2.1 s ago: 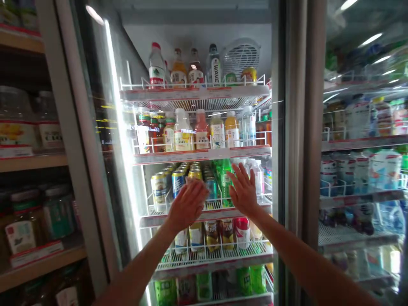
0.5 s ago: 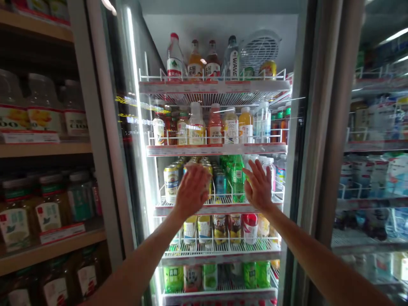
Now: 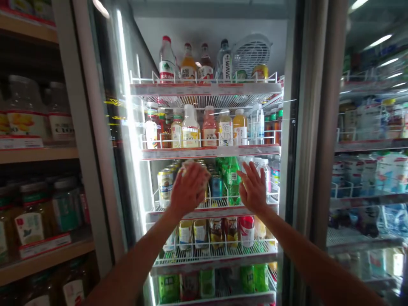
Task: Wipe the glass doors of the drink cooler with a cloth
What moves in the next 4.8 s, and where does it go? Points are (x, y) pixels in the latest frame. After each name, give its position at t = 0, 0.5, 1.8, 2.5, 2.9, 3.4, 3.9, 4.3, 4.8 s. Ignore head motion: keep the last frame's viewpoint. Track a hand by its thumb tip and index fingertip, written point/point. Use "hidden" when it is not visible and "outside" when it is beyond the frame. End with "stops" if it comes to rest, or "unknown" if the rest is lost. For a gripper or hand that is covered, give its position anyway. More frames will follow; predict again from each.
small pale cloth: (195, 170) (185, 148) (211, 130) (208, 108) (254, 106) (260, 168) (236, 178) (195, 186) (153, 198)
left hand: (203, 186)/(204, 169) (206, 167)/(203, 148) (213, 145)/(210, 126) (223, 122)/(221, 102) (261, 129)/(262, 110) (262, 186)/(267, 171) (242, 192)/(246, 177) (209, 204)/(209, 188) (182, 207)/(175, 193)
right hand: (241, 183)/(235, 170) (241, 183)/(235, 171) (247, 154)/(249, 138) (261, 149)/(267, 130) (283, 140)/(293, 119) (277, 146)/(282, 128) (261, 170)/(261, 154) (244, 187)/(240, 171) (230, 199)/(224, 186)

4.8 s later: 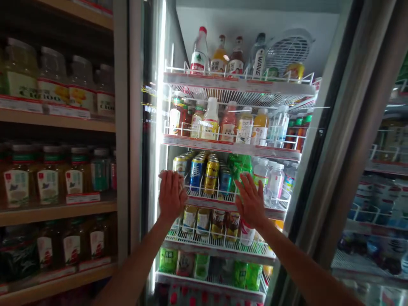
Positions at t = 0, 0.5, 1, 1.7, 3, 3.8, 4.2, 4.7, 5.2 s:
small pale cloth: (170, 178) (176, 181) (190, 179) (201, 170) (219, 141) (226, 122) (228, 116) (206, 105) (240, 98)
left hand: (193, 192)/(190, 177) (186, 195)/(184, 181) (190, 191)/(188, 175) (203, 182)/(202, 165) (221, 153)/(222, 135) (224, 132)/(223, 113) (225, 131)/(224, 112) (215, 118)/(210, 99) (251, 117)/(253, 96)
right hand: (238, 194)/(235, 180) (238, 194)/(235, 181) (238, 194)/(236, 181) (238, 195)/(236, 181) (255, 168)/(260, 151) (257, 160)/(262, 142) (252, 160)/(255, 141) (261, 158)/(266, 140) (291, 159)/(302, 139)

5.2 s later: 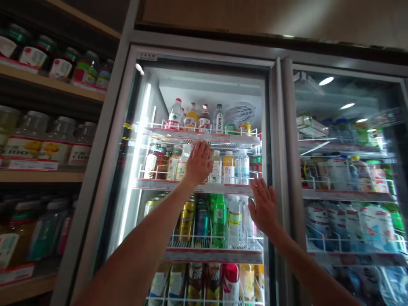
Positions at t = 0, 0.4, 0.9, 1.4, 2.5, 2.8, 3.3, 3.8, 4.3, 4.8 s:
small pale cloth: (205, 150) (223, 177) (249, 213) (226, 185) (167, 192) (162, 194) (139, 197) (171, 235) (123, 213) (162, 173)
left hand: (215, 163)/(214, 148) (260, 215)/(269, 204) (250, 233)/(258, 219) (236, 217)/(241, 201) (185, 214)/(186, 197) (172, 212)/(173, 195) (161, 211)/(155, 194) (161, 248)/(168, 230) (145, 228)/(141, 212) (176, 187)/(174, 170)
right hand: (250, 198)/(252, 182) (280, 203)/(284, 185) (270, 199)/(271, 181) (261, 203)/(263, 185) (224, 213)/(221, 197) (214, 207)/(212, 191) (216, 211)/(213, 196) (215, 212)/(214, 197) (216, 213)/(213, 197) (220, 197)/(219, 181)

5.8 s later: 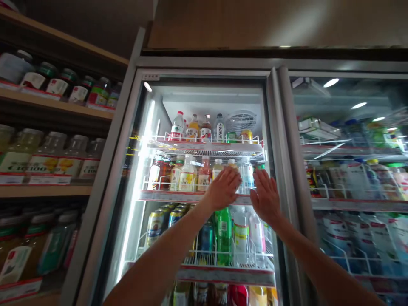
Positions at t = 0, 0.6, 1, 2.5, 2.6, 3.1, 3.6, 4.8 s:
small pale cloth: (232, 173) (241, 167) (243, 188) (177, 197) (177, 198) (149, 186) (154, 200) (162, 202)
left hand: (233, 187)/(235, 171) (252, 194)/(254, 178) (249, 216)/(255, 201) (179, 211)/(178, 193) (177, 210)/(178, 192) (172, 202)/(168, 185) (161, 214)/(157, 196) (158, 218)/(152, 198)
right hand: (252, 189)/(253, 172) (268, 190)/(271, 172) (265, 197)/(268, 180) (215, 207)/(211, 190) (211, 208)/(208, 190) (208, 206)/(204, 189) (210, 207)/(205, 190) (162, 226)/(156, 211)

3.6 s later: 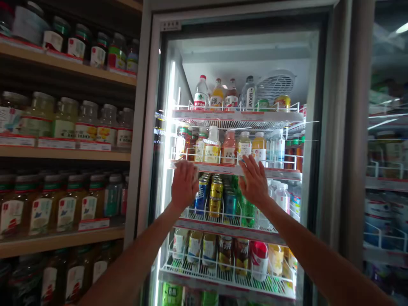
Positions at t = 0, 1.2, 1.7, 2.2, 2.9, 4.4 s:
small pale cloth: (186, 167) (195, 169) hidden hidden (292, 194) (218, 237)
left hand: (193, 179)/(190, 163) (192, 182)/(185, 164) (184, 198)/(182, 175) (190, 206)/(183, 186) (192, 215)/(184, 197) (190, 242)/(186, 226)
right hand: (241, 176)/(239, 159) (196, 189)/(190, 176) unknown

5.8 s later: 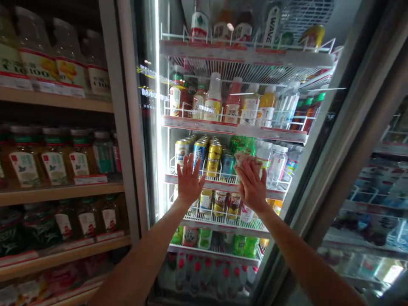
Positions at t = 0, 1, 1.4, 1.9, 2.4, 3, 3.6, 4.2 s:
small pale cloth: (247, 163) (292, 179) (272, 175) (245, 178) (289, 164) (230, 163) (265, 148) (283, 138)
left hand: (205, 175)/(200, 159) (208, 176)/(200, 160) (209, 180)/(201, 164) (207, 184)/(201, 169) (202, 184)/(199, 168) (196, 178)/(187, 161) (205, 160)/(195, 142) (204, 161)/(195, 144)
right hand: (246, 179)/(245, 164) (269, 190)/(279, 178) (258, 192)/(265, 179) (249, 192)/(248, 177) (257, 182)/(261, 167) (239, 178)/(235, 163) (255, 166)/(257, 149) (260, 157)/(264, 139)

